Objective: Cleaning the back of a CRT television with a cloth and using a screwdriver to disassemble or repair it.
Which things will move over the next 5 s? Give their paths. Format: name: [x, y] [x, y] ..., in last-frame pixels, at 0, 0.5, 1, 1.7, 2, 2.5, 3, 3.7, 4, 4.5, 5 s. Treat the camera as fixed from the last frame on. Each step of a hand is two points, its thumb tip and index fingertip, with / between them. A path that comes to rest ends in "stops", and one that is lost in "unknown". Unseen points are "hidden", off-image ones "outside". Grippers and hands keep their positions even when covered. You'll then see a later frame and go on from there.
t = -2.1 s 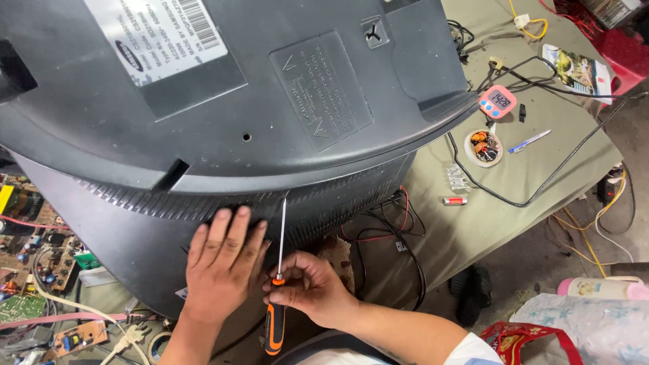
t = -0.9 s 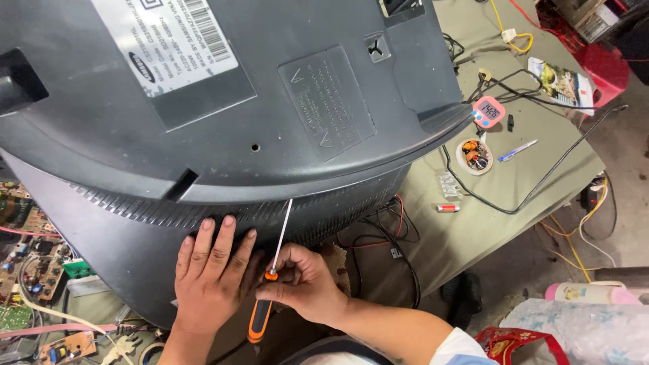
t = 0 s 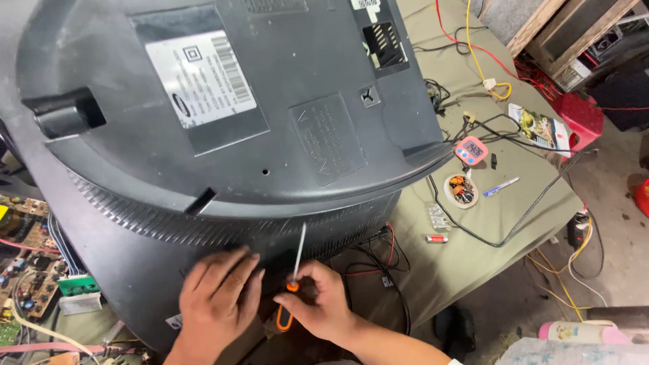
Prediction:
orange and black screwdriver: [292, 286] [307, 284] [290, 258] [285, 257] [281, 258] [283, 258] [283, 254] [280, 254] [268, 261] [262, 280] [319, 347]
brown cleaning cloth: [340, 295] [340, 295] [340, 295] [340, 295] [340, 295] [340, 295] [340, 295] [340, 295] [340, 295] [303, 310] [259, 326]
left hand: [262, 270]/[259, 254] [304, 269]/[298, 246] [292, 258]/[302, 231] [285, 254]/[299, 230] [280, 256]/[296, 230] [287, 253]/[298, 229] [282, 251]/[297, 229] [280, 253]/[296, 229] [267, 261]/[283, 233] [270, 274]/[278, 250] [336, 332]/[342, 325]
right hand: [276, 297]/[292, 284] [301, 308]/[302, 281] [373, 208]/[389, 172] [371, 207]/[387, 174] [371, 208]/[387, 174] [369, 207]/[386, 175] [370, 207]/[386, 174] [369, 207]/[386, 175] [370, 209]/[387, 177] [305, 344]/[301, 306] [317, 364]/[295, 311]

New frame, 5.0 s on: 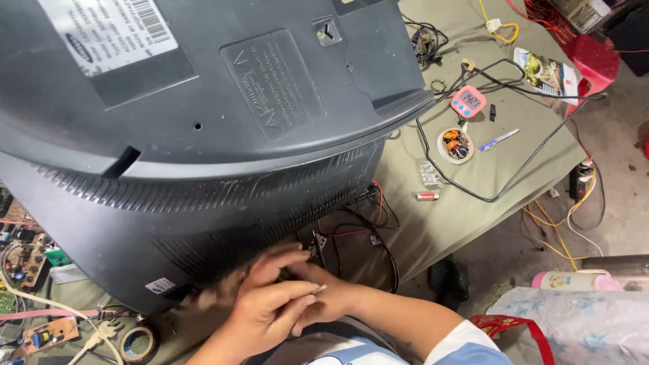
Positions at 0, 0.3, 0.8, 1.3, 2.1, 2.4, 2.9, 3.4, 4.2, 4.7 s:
orange and black screwdriver: [289, 304] [329, 265] [320, 264] [310, 262] [298, 265] [298, 265] [298, 265] [313, 263] [339, 264] [333, 265]
brown cleaning cloth: [231, 287] [308, 281] [216, 225] [156, 244] [113, 248] [148, 282] [154, 252] [235, 242] [263, 241] [263, 243]
left hand: [304, 290]/[311, 283] [291, 302]/[290, 271] [264, 237]/[270, 198] [193, 245]/[188, 208] [151, 243]/[111, 206] [189, 274]/[159, 240] [184, 254]/[153, 214] [275, 241]/[291, 219] [301, 242]/[311, 220] [310, 239]/[314, 218]
right hand: [290, 320]/[271, 271] [320, 258]/[299, 250] [319, 247]/[310, 241] [304, 256]/[306, 244] [252, 318]/[259, 264] [304, 235]/[334, 195] [286, 281]/[283, 261] [299, 269]/[297, 258] [337, 271]/[336, 257] [332, 267]/[325, 252]

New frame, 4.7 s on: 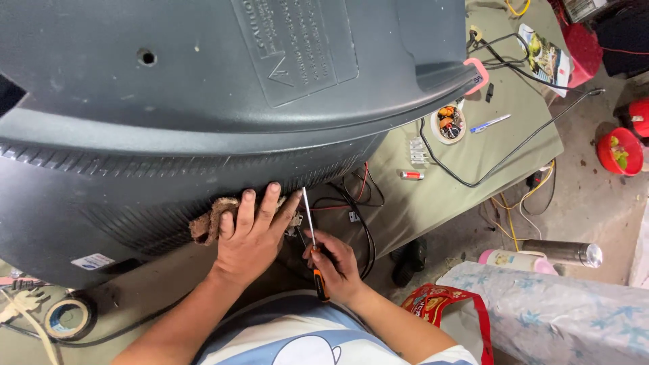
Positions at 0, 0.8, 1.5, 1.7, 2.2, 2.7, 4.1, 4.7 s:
orange and black screwdriver: [314, 248] [309, 242] [311, 238] stops
right hand: [314, 252]/[307, 232] [310, 247]/[305, 227] [310, 245]/[306, 220] stops

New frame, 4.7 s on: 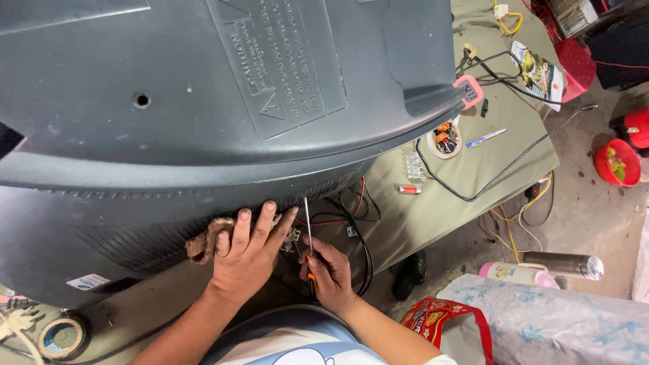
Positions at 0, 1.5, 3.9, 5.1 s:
orange and black screwdriver: [310, 253] [312, 248] [316, 251] [332, 242]
brown cleaning cloth: [228, 238] [233, 238] [303, 309] [340, 252]
left hand: [278, 232]/[295, 211] [277, 232]/[293, 212] [286, 309]/[293, 311] [295, 232]/[304, 211]
right hand: [312, 259]/[305, 238] [312, 255]/[306, 234] [317, 255]/[311, 237] [334, 245]/[333, 220]

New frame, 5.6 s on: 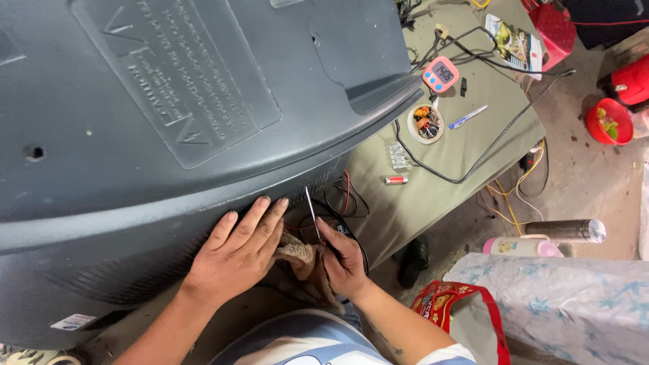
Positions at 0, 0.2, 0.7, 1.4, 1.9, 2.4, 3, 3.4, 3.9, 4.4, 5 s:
orange and black screwdriver: [319, 242] [320, 243] [326, 238] [349, 237] [354, 233] [352, 231] [371, 231] [337, 244] [322, 244] [318, 240] [353, 242]
left hand: [276, 242]/[284, 219] [278, 241]/[284, 218] [277, 240]/[282, 218] [276, 239]/[283, 219] [309, 231]/[317, 213] [303, 225]/[312, 207] [301, 226]/[313, 205] [303, 229]/[310, 208] [302, 229]/[311, 209] [299, 228]/[310, 208] [299, 223]/[305, 199]
right hand: [321, 245]/[317, 221] [323, 245]/[318, 221] [325, 241]/[324, 217] [349, 244]/[341, 221] [350, 240]/[345, 213] [349, 237]/[341, 212] [367, 235]/[361, 212] [335, 233]/[323, 225] [320, 234]/[313, 227] [316, 229]/[311, 223] [347, 239]/[340, 223]

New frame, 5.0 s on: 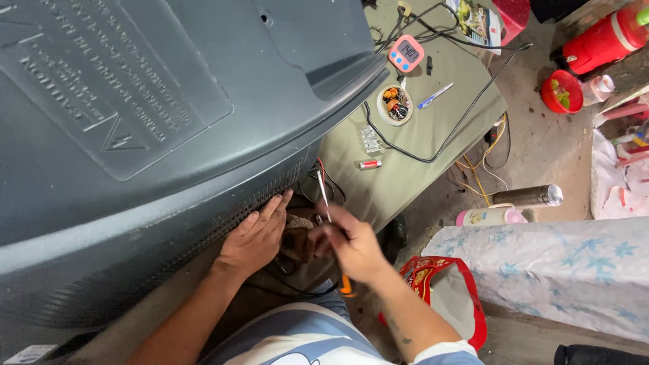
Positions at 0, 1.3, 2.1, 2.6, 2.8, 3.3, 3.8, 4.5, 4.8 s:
orange and black screwdriver: [333, 233] [357, 219] [357, 222] [360, 224] [353, 223] [348, 224] [340, 234] [346, 243] [341, 235]
left hand: [276, 220]/[280, 194] [280, 225]/[289, 202] [281, 223]/[285, 203] [283, 224]/[285, 202] [284, 223]/[288, 200] [284, 225]/[289, 202] stops
right hand: [326, 232]/[318, 216] [322, 200]/[325, 196] [326, 199]/[327, 198] [327, 203]/[329, 202] [323, 202]/[321, 203] [320, 202]/[320, 199] [312, 208]/[313, 203] [320, 214]/[319, 206] [315, 210]/[316, 205]

